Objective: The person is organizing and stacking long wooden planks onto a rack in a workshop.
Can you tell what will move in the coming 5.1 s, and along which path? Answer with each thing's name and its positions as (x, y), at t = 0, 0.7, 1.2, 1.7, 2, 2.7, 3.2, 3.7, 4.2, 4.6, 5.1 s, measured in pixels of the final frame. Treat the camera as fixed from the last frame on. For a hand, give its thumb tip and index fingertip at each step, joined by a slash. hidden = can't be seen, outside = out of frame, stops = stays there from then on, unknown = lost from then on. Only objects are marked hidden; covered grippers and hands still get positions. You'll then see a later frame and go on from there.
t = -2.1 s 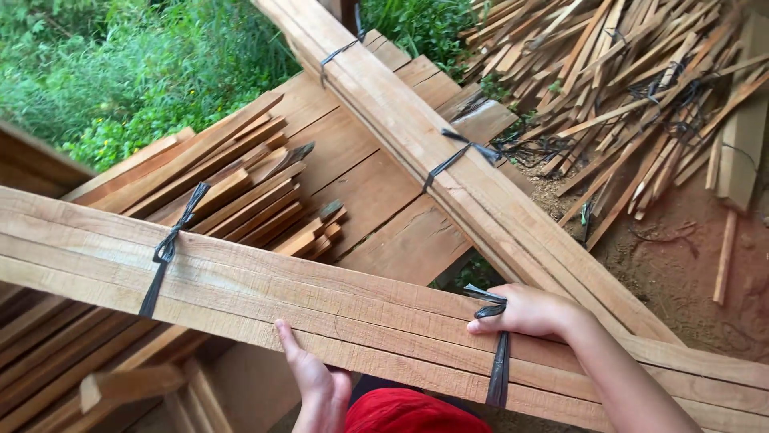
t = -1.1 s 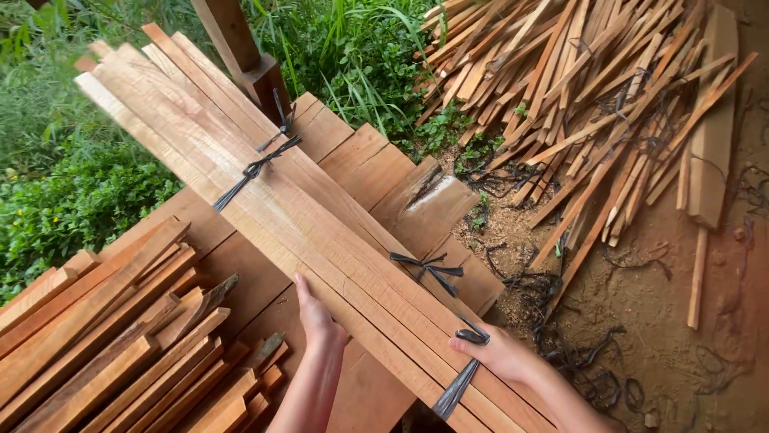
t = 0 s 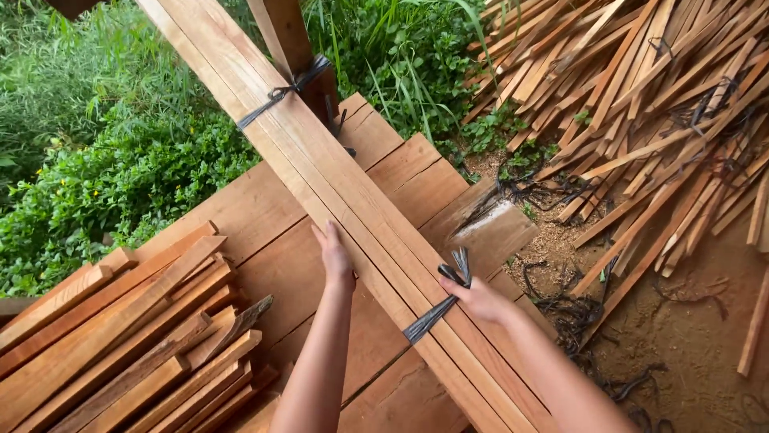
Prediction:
tied bundle of wooden slats: (348, 207) (348, 199) (349, 203) (344, 192) (347, 207) (375, 248) (371, 234) (383, 256) (407, 275) (412, 280) (417, 291)
left hand: (329, 222)/(316, 224) (331, 266)/(341, 257) (378, 313)/(408, 296) (379, 331)/(398, 312) (405, 374)/(417, 349) outside outside outside outside outside outside
right hand: (442, 282)/(441, 286) (453, 268)/(453, 268) (457, 273)/(429, 287) (453, 302)/(450, 293) (483, 368)/(482, 341) outside/(579, 417) outside/(581, 425) outside/(573, 416) outside/(580, 417) outside/(583, 421) outside

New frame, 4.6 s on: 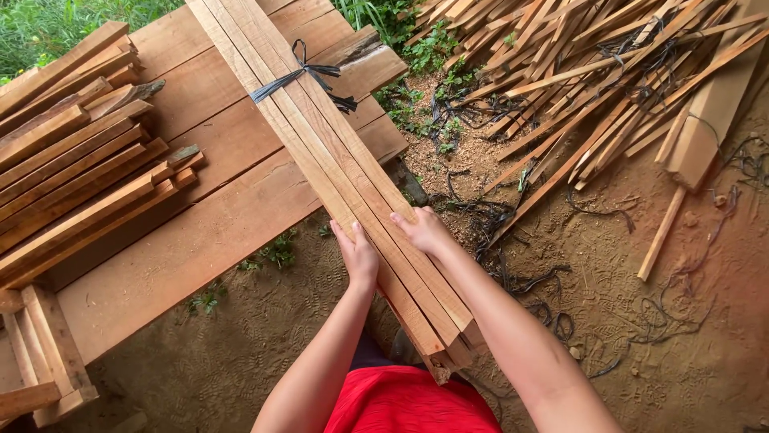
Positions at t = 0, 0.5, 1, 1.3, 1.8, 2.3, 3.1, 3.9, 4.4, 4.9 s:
tied bundle of wooden slats: (240, 24) (241, 29) (244, 33) (245, 36) (235, 39) (238, 45) (230, 43) (237, 43) (246, 55) (270, 75)
left hand: (354, 223)/(333, 217) (356, 229)/(335, 223) (359, 230)/(337, 225) (359, 230)/(337, 225) (345, 258)/(370, 249) (351, 262)/(380, 255) (354, 287)/(382, 280) (268, 147)/(306, 148) (274, 146)/(296, 151) (220, 61)/(253, 69)
right hand: (390, 215)/(419, 204) (393, 221)/(421, 210) (395, 223)/(424, 212) (395, 223)/(422, 211) (434, 240)/(436, 242) (443, 246)/(431, 260) (486, 312)/(457, 310) (335, 158)/(348, 164) (355, 153)/(369, 168) (282, 63)/(291, 77)

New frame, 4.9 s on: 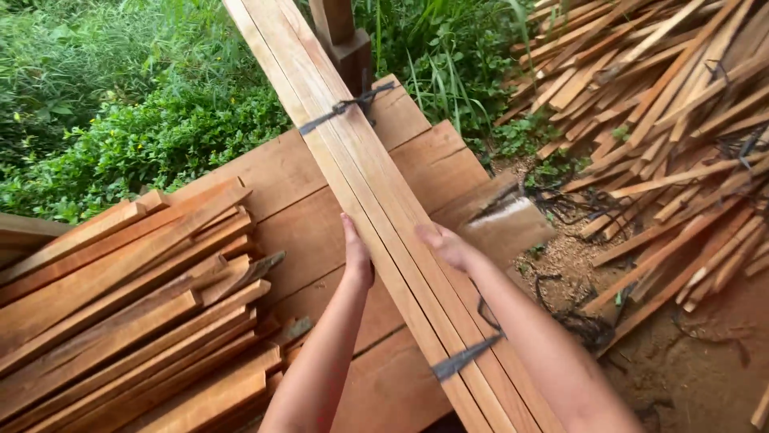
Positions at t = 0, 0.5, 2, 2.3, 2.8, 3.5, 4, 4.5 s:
tied bundle of wooden slats: (394, 229) (391, 240) (427, 181) (427, 181) (427, 181) (427, 181) hidden hidden
short blunt-ended wooden slat: (54, 379) (54, 379) (54, 379) (54, 379) (54, 379) (54, 379) (54, 379) outside
left hand: (343, 219)/(368, 212) (339, 222)/(363, 217) (291, 369)/(256, 332) outside/(180, 417) outside outside outside outside
right hand: (418, 227)/(413, 226) (418, 207)/(395, 216) (326, 342)/(343, 292) (242, 425)/(255, 365) outside outside outside/(28, 400) (63, 410)/(58, 384)

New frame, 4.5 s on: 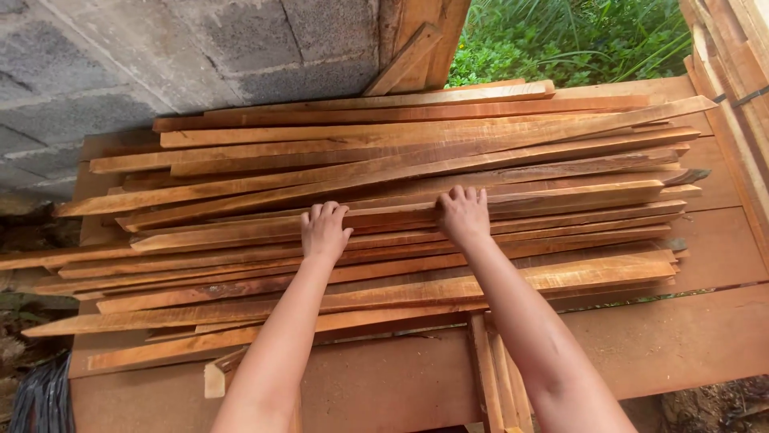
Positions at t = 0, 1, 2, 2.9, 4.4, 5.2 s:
short blunt-ended wooden slat: (396, 215) (398, 389) (392, 344) (404, 418) (411, 422) (411, 422)
long brown wooden slat: (415, 170) (415, 170) (415, 170) (415, 170) (409, 184) (384, 365)
left hand: (350, 228)/(344, 204) (343, 408)/(349, 380) (364, 357)/(347, 334) (365, 429)/(356, 404) (346, 214)/(335, 198) (331, 397)/(323, 365)
right hand: (444, 218)/(444, 196) (428, 404)/(442, 373) (414, 351)/(425, 328) (431, 425)/(436, 402) (433, 189)/(445, 163) (428, 394)/(452, 359)

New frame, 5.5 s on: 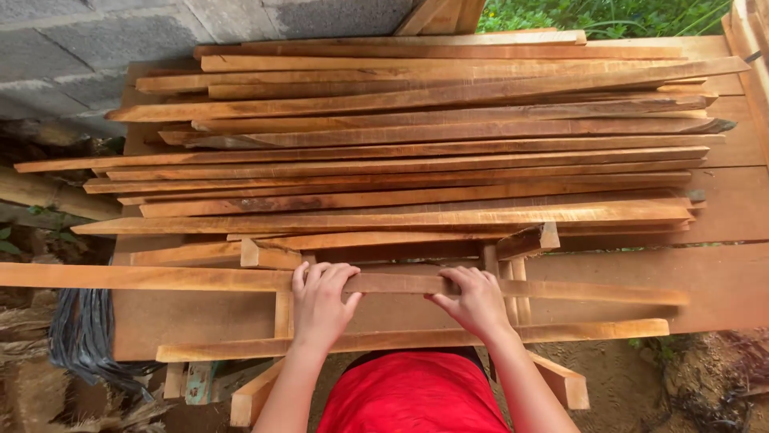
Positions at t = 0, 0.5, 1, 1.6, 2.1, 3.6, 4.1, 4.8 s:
long brown wooden slat: (390, 283) (413, 269) (419, 274) (419, 296) (424, 325) (428, 322) (425, 328) (431, 325)
left hand: (360, 296)/(355, 272) (356, 283)/(351, 266) (410, 362)/(411, 341) (408, 351)/(403, 321) (388, 340)/(366, 310) (382, 350)/(355, 305) (379, 349)/(353, 311) (379, 306)/(358, 313)
right hand: (430, 298)/(443, 274) (413, 280)/(421, 262) (400, 276)/(405, 263) (403, 299)/(409, 284) (408, 326)/(414, 311) (405, 323)/(417, 312) (405, 325)/(417, 309) (412, 291)/(419, 290)

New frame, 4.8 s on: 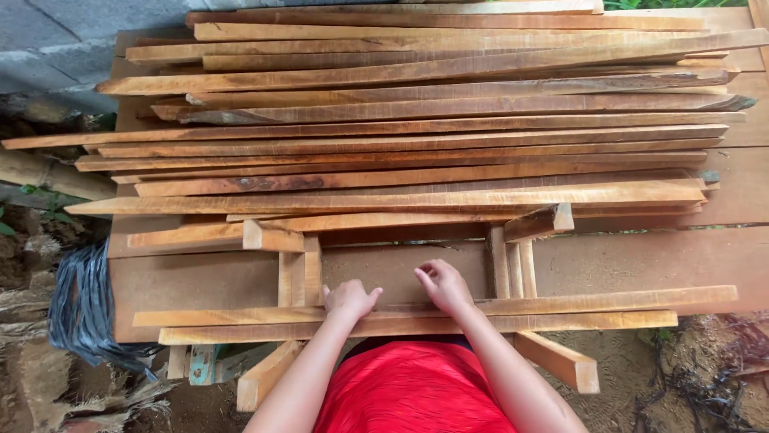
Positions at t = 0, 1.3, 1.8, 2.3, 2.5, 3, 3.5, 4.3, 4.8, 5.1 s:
wooden slat with pointed ends: (469, 107) (446, 130) (388, 172) (407, 291) (400, 278) (404, 260) (406, 263) (415, 295) stops
left hand: (382, 291)/(360, 297) (353, 155)/(341, 131) (407, 195)/(383, 168) (377, 311)/(363, 277) (379, 297)/(367, 276) (375, 275)/(369, 253) (400, 343)/(395, 308) (395, 335)/(397, 311) stops
right hand: (416, 275)/(422, 274) (450, 147)/(459, 121) (424, 182)/(430, 162) (410, 306)/(437, 281) (408, 294)/(428, 273) (404, 272)/(416, 250) (399, 269)/(409, 252) (408, 300)/(419, 282) stops

